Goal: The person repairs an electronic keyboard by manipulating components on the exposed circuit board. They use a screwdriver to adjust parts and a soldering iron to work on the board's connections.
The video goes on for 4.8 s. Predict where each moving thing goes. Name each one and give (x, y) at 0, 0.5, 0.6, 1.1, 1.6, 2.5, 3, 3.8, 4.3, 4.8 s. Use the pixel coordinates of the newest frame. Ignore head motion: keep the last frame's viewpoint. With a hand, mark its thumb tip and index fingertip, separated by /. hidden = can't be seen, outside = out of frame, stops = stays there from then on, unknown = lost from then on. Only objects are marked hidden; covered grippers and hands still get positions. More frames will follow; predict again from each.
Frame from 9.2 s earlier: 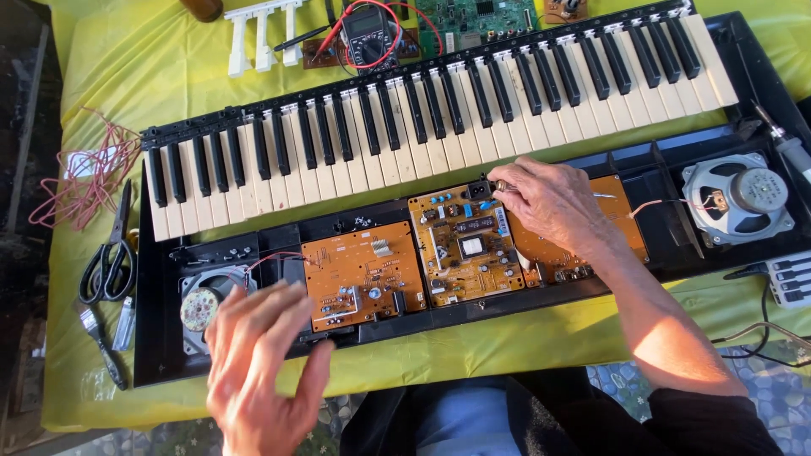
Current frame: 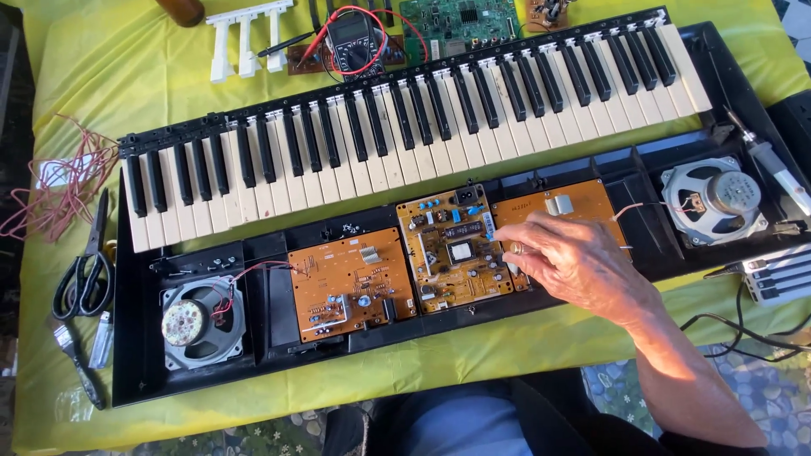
small clear-handled screwdriver with metal cap: (517, 250) (506, 252) (505, 255) (440, 255) (428, 216) (403, 204) (413, 215) (410, 195) (400, 200) (417, 192)
right hand: (510, 253)/(497, 238) (502, 261)/(491, 242) (500, 263)/(489, 244) (438, 261)/(424, 241) (414, 225)/(413, 208) (382, 206)/(384, 205) (397, 213)/(400, 214) (393, 198)/(402, 198) (386, 212)/(392, 201) (400, 196)/(407, 198)

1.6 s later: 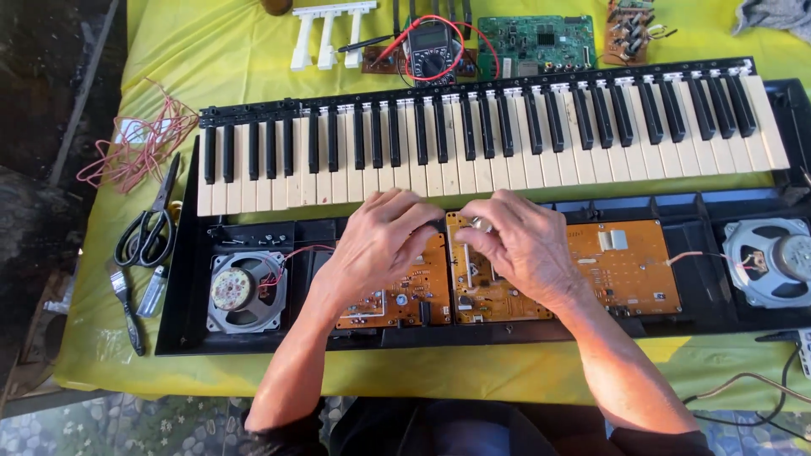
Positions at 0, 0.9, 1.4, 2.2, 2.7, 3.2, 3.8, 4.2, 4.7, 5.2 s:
small clear-handled screwdriver with metal cap: (479, 224) (455, 209) (461, 222) (463, 201) (452, 205) (470, 200) (468, 221) (476, 223) (471, 213) (471, 212)
left hand: (430, 222)/(440, 214) (426, 210)/(433, 206) (432, 230)/(433, 222) (452, 225)/(446, 220) (447, 227)/(427, 221) (429, 224)/(431, 230) (420, 234)/(422, 243) (419, 239)/(417, 244) (385, 292)/(377, 275) (406, 312)/(389, 283)
right hand: (464, 231)/(464, 215) (435, 208)/(436, 208) (446, 217)/(448, 219) (445, 202)/(454, 203) (436, 214)/(444, 205) (452, 201)/(458, 204) (448, 219)/(461, 223) (440, 216)/(461, 225) (457, 238)/(460, 217) (445, 213)/(457, 212)

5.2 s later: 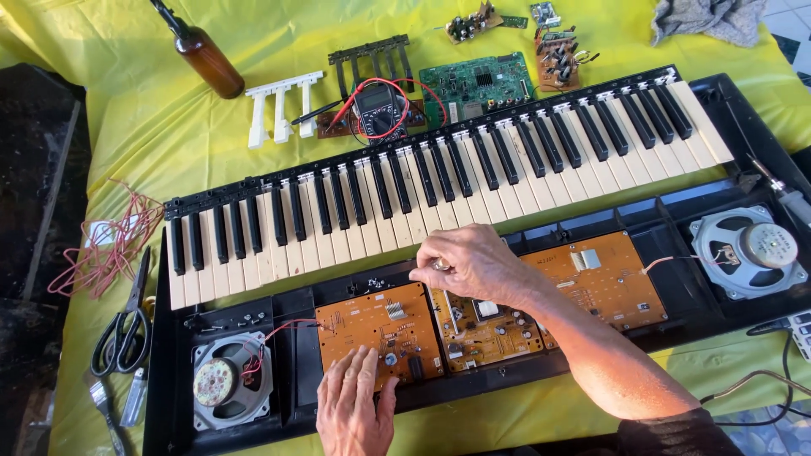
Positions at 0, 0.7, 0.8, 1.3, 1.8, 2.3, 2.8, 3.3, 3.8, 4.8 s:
small clear-handled screwdriver with metal cap: (440, 265) (437, 267) (438, 265) (403, 298) (395, 317) (378, 324) (452, 316) (440, 328) (433, 347) (421, 320)
right hand: (415, 272)/(427, 267) (412, 271)/(430, 271) (413, 270)/(427, 269) (396, 314)/(400, 297) (384, 336)/(388, 320) (362, 348)/(374, 322) (421, 331)/(440, 315) (414, 344)/(429, 326) (410, 358)/(426, 342) (398, 341)/(415, 326)

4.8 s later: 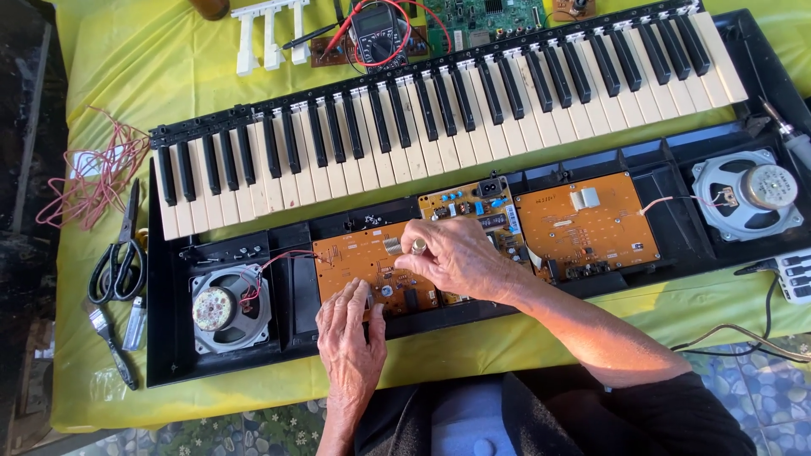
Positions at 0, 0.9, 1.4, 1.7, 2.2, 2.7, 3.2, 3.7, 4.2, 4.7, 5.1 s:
small clear-handled screwdriver with metal cap: (417, 247) (464, 231) (448, 237) (442, 241) (474, 259) (476, 268) (445, 273) (443, 292) (419, 307) (442, 287) (462, 278)
left hand: (375, 305)/(364, 284) (368, 306)/(365, 283) (362, 309)/(363, 284) (363, 308)/(364, 284) (362, 309)/(362, 286) (373, 325)/(370, 307) (421, 342)/(415, 316) (385, 351)/(389, 340) (390, 354)/(396, 342) (393, 353)/(400, 339) (417, 339)/(416, 319)
right hand: (394, 267)/(410, 252) (445, 234)/(458, 227) (426, 243)/(440, 239) (424, 249)/(439, 243) (447, 272)/(459, 263) (457, 279)/(470, 266) (437, 281)/(435, 268) (433, 301)/(434, 289) (406, 321)/(403, 308) (429, 302)/(429, 289) (440, 289)/(451, 281)

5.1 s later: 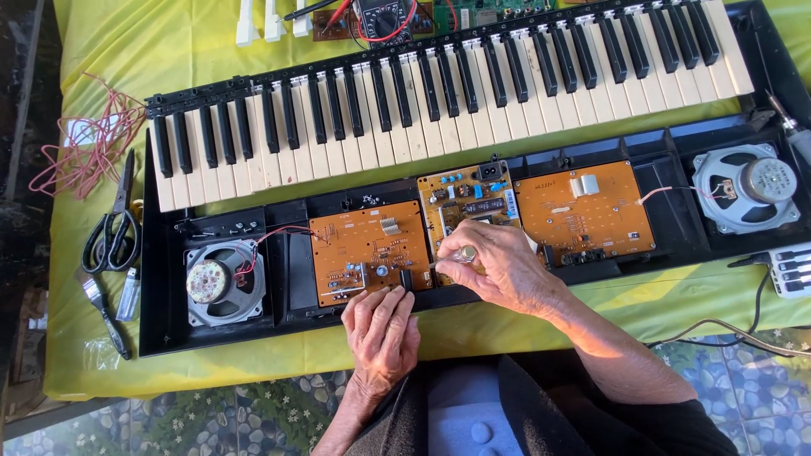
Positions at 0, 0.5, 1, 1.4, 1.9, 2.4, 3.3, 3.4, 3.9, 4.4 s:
small clear-handled screwdriver with metal cap: (460, 256) (458, 260) (463, 260) (455, 263) (436, 272) (450, 271) (440, 271) (440, 274) (439, 275) (445, 273)
right hand: (437, 266)/(448, 259) (435, 268)/(447, 263) (440, 273)/(448, 265) (432, 274)/(444, 264) (416, 283)/(431, 271) stops

